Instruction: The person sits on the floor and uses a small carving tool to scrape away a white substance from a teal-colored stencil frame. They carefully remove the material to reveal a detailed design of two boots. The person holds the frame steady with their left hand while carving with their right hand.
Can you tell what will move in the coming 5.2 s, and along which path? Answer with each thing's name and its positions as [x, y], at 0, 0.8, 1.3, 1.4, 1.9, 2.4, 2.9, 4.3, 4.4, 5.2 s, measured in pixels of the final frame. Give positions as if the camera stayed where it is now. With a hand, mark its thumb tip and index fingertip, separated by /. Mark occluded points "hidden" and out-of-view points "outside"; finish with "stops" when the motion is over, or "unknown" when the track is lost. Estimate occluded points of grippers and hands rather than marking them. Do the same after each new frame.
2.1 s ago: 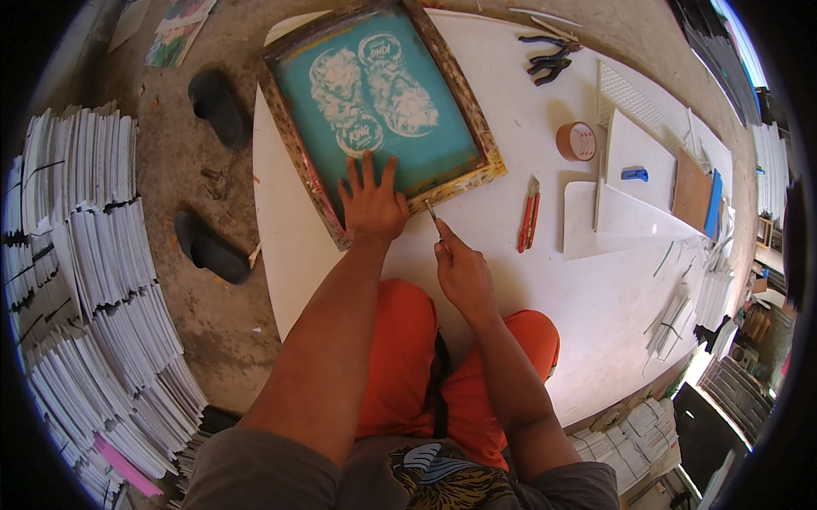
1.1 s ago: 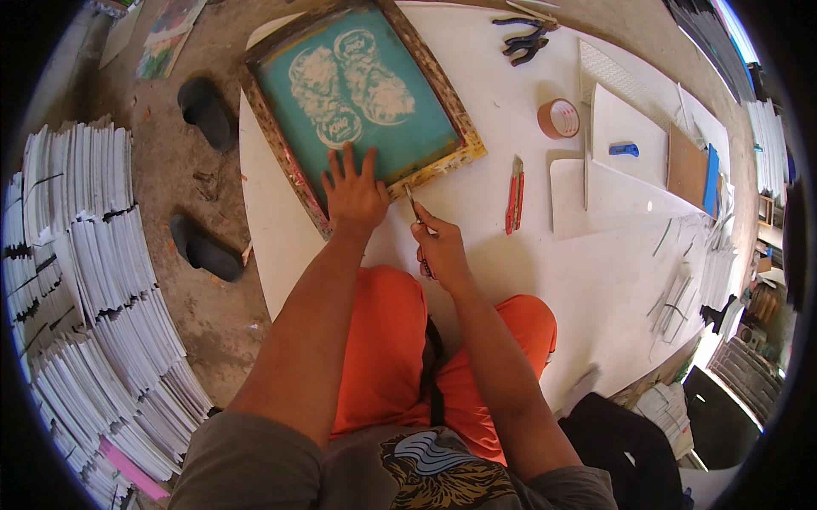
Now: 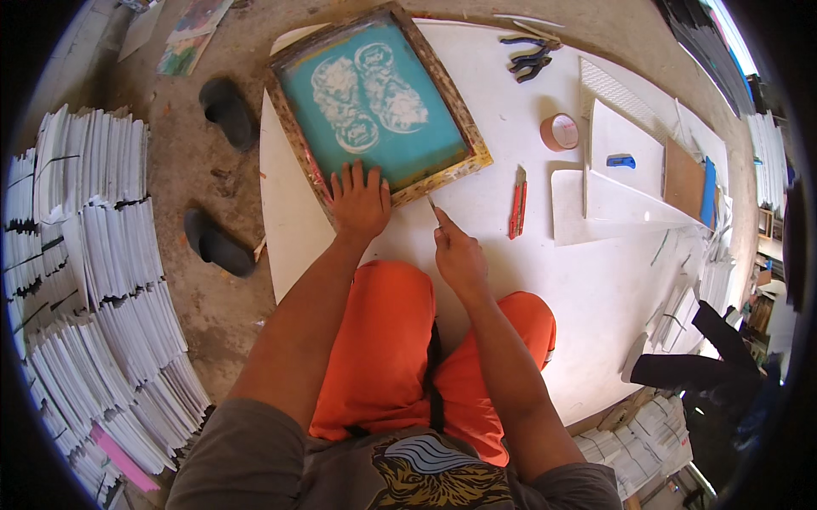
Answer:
wooden stencil frame with teal screen: [375, 110] [375, 110] [374, 109] [377, 109] [377, 110] [376, 110] [373, 110] [383, 93] stops
red and black handled carving tool: [442, 222] [438, 220] [437, 221] [438, 220] [436, 221] [437, 238] [425, 222] [430, 207] [440, 222] [486, 190]
right hand: [440, 233]/[439, 212] [436, 230]/[439, 209] [433, 230]/[436, 210] [433, 231]/[438, 207] [430, 230]/[437, 206] [441, 222]/[429, 210] [423, 236]/[423, 211] [426, 218]/[432, 200] [431, 220]/[431, 212] [473, 190]/[476, 190]

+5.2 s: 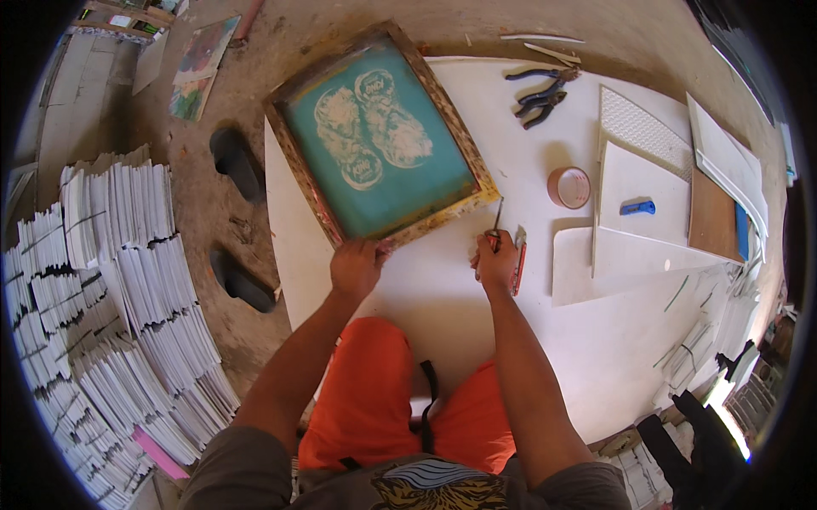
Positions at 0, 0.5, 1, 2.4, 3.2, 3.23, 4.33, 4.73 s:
wooden stencil frame with teal screen: [379, 140] [377, 141] [373, 140] [378, 120] stops
red and black handled carving tool: [493, 237] [494, 244] [486, 242] [413, 243] stops
left hand: [385, 255]/[377, 251] [387, 259]/[375, 250] [382, 254]/[373, 246] [385, 183]/[380, 181] [384, 186]/[381, 175] stops
right hand: [479, 237]/[483, 237] [481, 244]/[483, 247] [475, 242]/[478, 244] [413, 256]/[419, 232] [407, 255]/[414, 235] stops

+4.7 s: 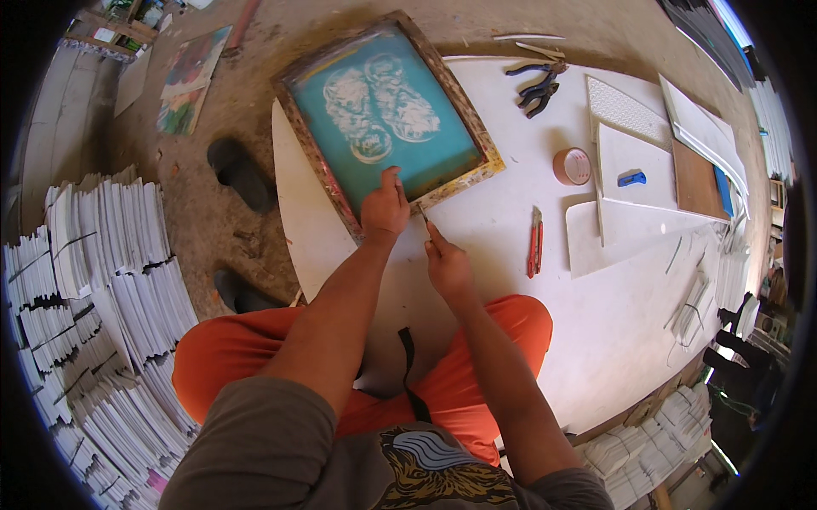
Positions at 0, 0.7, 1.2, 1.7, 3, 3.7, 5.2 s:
red and black handled carving tool: [430, 232] [446, 251] [440, 235] [437, 232] [434, 245] [438, 235] [443, 234]
left hand: [399, 182]/[396, 168] [399, 182]/[396, 169] [399, 185]/[393, 166] [399, 187]/[395, 169] [398, 187]/[394, 170] [401, 214]/[390, 197] [412, 222]/[405, 211]
right hand: [427, 245]/[432, 223] [443, 236]/[436, 222] [439, 245]/[439, 225] [433, 247]/[435, 228] [430, 238]/[430, 223] [433, 246]/[434, 221] [439, 237]/[435, 221]

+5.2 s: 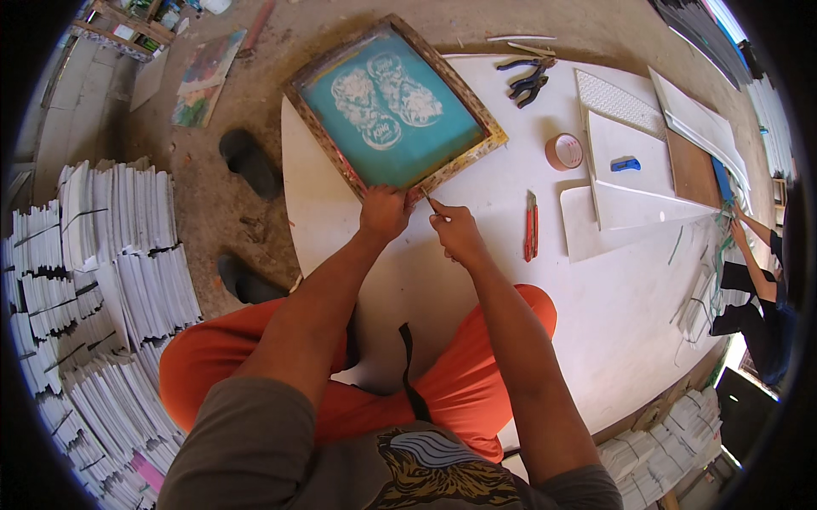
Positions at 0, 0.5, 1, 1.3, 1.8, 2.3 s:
right hand: [436, 219]/[433, 205] [430, 221]/[429, 206] [435, 217]/[434, 201] [444, 216]/[432, 206] [452, 219]/[452, 200] [447, 221]/[446, 202]

